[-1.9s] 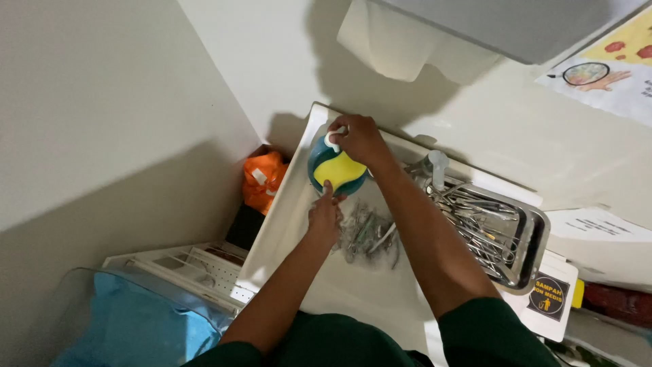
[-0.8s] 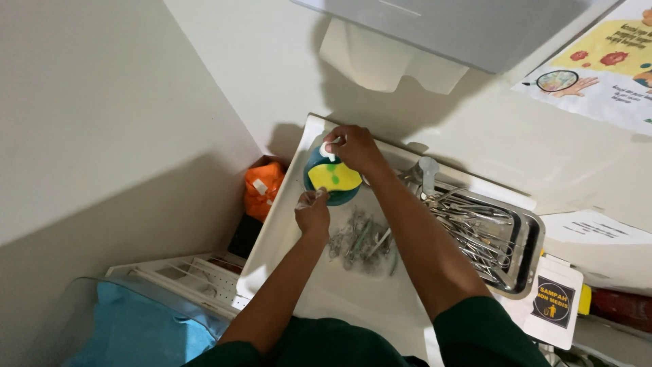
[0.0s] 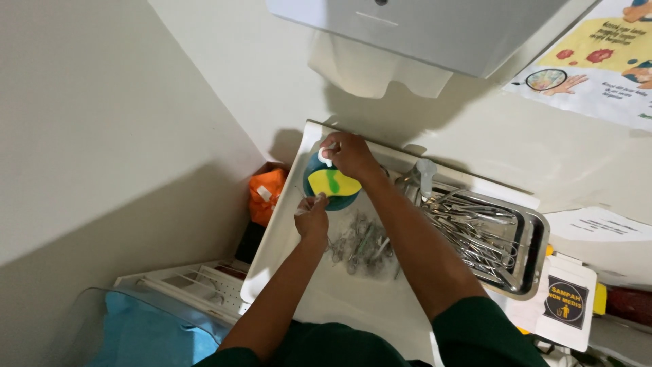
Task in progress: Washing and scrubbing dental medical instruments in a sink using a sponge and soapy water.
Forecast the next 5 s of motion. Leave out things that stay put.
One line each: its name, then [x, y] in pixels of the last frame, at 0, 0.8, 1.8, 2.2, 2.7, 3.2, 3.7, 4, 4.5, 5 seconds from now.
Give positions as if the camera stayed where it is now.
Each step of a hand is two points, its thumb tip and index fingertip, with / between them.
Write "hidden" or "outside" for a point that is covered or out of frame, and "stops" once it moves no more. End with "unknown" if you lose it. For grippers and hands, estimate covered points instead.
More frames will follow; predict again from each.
yellow and green sponge: [333, 183] [331, 188] [360, 248] [360, 247] [342, 246] [351, 253] [441, 259] [450, 262] [444, 275] [435, 305]
thin metal dental instrument: hidden hidden [337, 222] [334, 240] [320, 234] [329, 239] [382, 273] [416, 267] [408, 271] [416, 251]
left hand: [322, 194]/[323, 200] [317, 199]/[319, 203] [358, 223]/[346, 225] [355, 243]/[348, 240] [334, 239]/[333, 239] [343, 246]/[342, 242] [396, 263]/[400, 257] [411, 276]/[422, 264] [412, 275]/[424, 265] [418, 223]/[429, 225]
right hand: [323, 154]/[325, 149] [348, 177]/[360, 174] [361, 234]/[359, 226] [397, 231]/[382, 228] [429, 223]/[432, 216] [424, 227]/[419, 206] [436, 269]/[450, 254] [455, 274]/[469, 260] [447, 288]/[461, 271] [443, 318]/[438, 291]

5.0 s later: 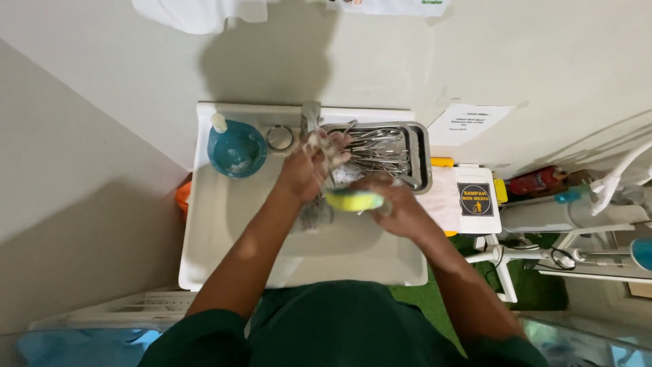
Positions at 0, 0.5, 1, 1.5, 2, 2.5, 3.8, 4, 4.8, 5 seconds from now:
yellow and green sponge: [354, 200] [385, 194] [425, 191] [449, 195] [441, 190] [446, 166] [372, 178] [382, 168] [358, 174] [340, 180]
thin metal dental instrument: [323, 163] [306, 195] hidden hidden hidden hidden hidden hidden hidden hidden
slim steel ring-handled forceps: hidden hidden hidden hidden [389, 168] [376, 159] [340, 153] [333, 156] [327, 169] [325, 168]
left hand: [314, 137]/[324, 136] [314, 175]/[320, 177] [312, 199]/[303, 190] [376, 179]/[373, 171] [386, 170]/[389, 167] [361, 164]/[370, 160] [333, 154]/[337, 142] [322, 140]/[342, 134] [314, 142]/[330, 146] [326, 137]/[343, 146]
right hand: [366, 209]/[351, 187] [384, 202]/[384, 184] [434, 193]/[424, 180] [460, 196]/[443, 185] [455, 190]/[436, 182] [452, 164]/[448, 152] [390, 176]/[385, 162] [391, 170]/[392, 144] [359, 191]/[353, 159] [347, 206]/[329, 184]

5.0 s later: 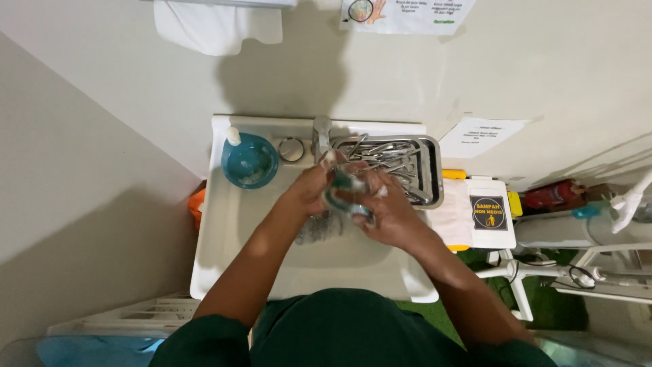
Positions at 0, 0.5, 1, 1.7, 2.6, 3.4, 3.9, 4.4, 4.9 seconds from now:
yellow and green sponge: [346, 192] [356, 160] [368, 168] [393, 131] [375, 175] [361, 188] [376, 174] [385, 164] [386, 166]
slim steel ring-handled forceps: [332, 178] [340, 184] [336, 180] [357, 188] [339, 170] [349, 155] [343, 180] [349, 187] [343, 175]
left hand: [334, 149]/[350, 157] [335, 159]/[359, 167] [346, 178]/[354, 169] [345, 191]/[355, 177] [336, 169]/[342, 157] [337, 174]/[345, 159] [346, 181]/[350, 171] [349, 190]/[354, 171] [343, 182]/[351, 167]
right hand: [353, 217]/[336, 195] [358, 191]/[347, 172] [371, 186]/[367, 160] [392, 157]/[381, 136] [384, 195]/[367, 183] [363, 195]/[357, 171] [377, 185]/[376, 159] [384, 181]/[383, 152] [386, 181]/[385, 152]

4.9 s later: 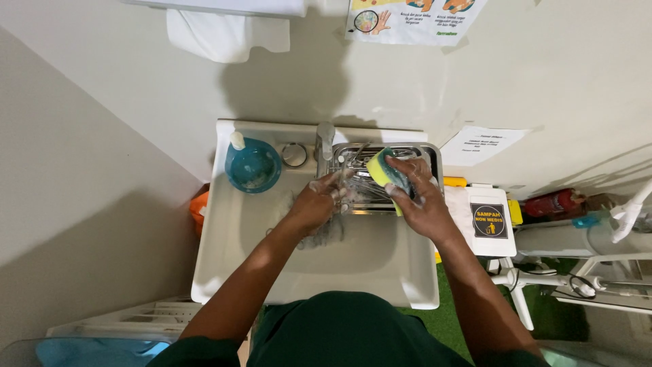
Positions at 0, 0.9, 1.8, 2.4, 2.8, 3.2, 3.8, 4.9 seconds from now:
yellow and green sponge: [387, 173] [369, 157] [413, 167] [462, 201] [484, 208] [460, 192] [377, 160] [374, 149]
slim steel ring-handled forceps: [344, 181] [351, 204] [309, 221] hidden hidden hidden hidden hidden
steel ring-handled scissors: hidden hidden hidden hidden hidden [402, 168] [359, 186] [344, 179]
left hand: [344, 189]/[352, 173] [339, 198]/[353, 189] [301, 234]/[302, 225] [354, 204]/[360, 193] [389, 179]/[387, 183] [397, 173]/[403, 168] [357, 187]/[369, 179] [339, 193]/[342, 162]
right hand: [387, 189]/[387, 160] [375, 178]/[355, 167] [404, 186]/[411, 161] [451, 213]/[466, 191] [472, 219]/[487, 200] [450, 207]/[464, 183] [381, 182]/[365, 168] [375, 177]/[364, 157]

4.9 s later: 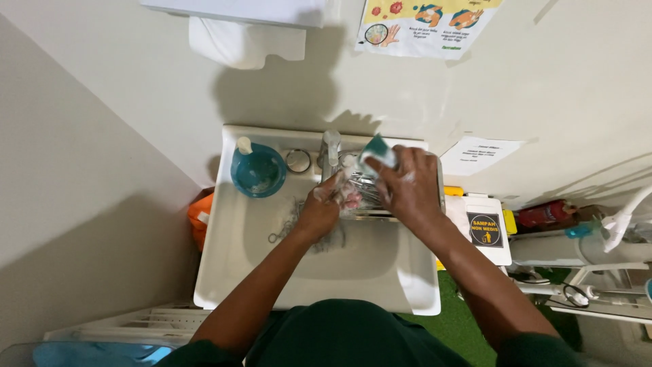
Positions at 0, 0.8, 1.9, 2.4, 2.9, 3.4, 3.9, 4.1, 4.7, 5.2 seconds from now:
yellow and green sponge: [377, 156] [371, 201] [386, 200] [380, 182] [398, 173] [374, 174] [391, 179] [375, 176] [389, 136] [378, 139]
steel ring-handled scissors: [346, 186] [339, 174] [338, 173] [355, 197] [353, 191] [357, 206] [345, 190] [354, 201] [360, 207] [358, 186]
left hand: [342, 199]/[345, 168] [322, 156]/[326, 155] [309, 175]/[316, 167] [351, 206]/[350, 194] [348, 185]/[346, 163] [351, 200]/[349, 176] [341, 200]/[347, 172] [349, 198]/[358, 170] [362, 200]/[363, 179] [348, 202]/[357, 172]
right hand: [378, 183]/[367, 164] [381, 199]/[360, 192] [389, 198]/[375, 190] [379, 188]/[380, 165] [397, 178]/[408, 145] [379, 206]/[369, 194] [394, 210]/[376, 193] [378, 205]/[366, 193] [398, 170]/[377, 151] [384, 168]/[365, 154]

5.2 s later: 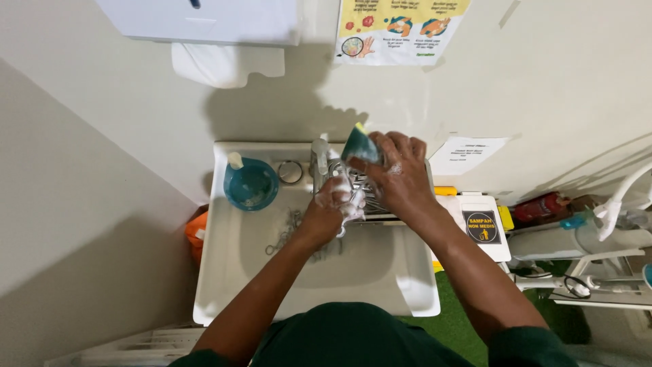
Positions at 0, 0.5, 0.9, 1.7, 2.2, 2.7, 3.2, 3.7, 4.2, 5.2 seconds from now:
yellow and green sponge: [361, 147] [347, 174] [351, 201] [396, 225] [421, 245] [455, 259] [459, 247] [425, 239] [421, 239] [413, 234]
steel ring-handled scissors: [346, 194] [320, 167] [308, 172] [284, 225] [283, 239] hidden hidden hidden hidden hidden
left hand: [338, 209]/[345, 180] [335, 184]/[333, 163] [325, 178]/[320, 165] [261, 224]/[280, 217] [284, 248]/[284, 246] [329, 231]/[297, 218] [331, 219]/[313, 209] [321, 239]/[322, 235] [303, 231]/[294, 224] [302, 221]/[292, 215]
right hand: [369, 174]/[349, 162] [354, 204]/[342, 179] [359, 230]/[344, 212] [401, 231]/[396, 209] [423, 249]/[423, 229] [457, 263]/[456, 244] [462, 249]/[460, 231] [426, 243]/[426, 228] [422, 243]/[421, 226] [415, 239]/[415, 221]

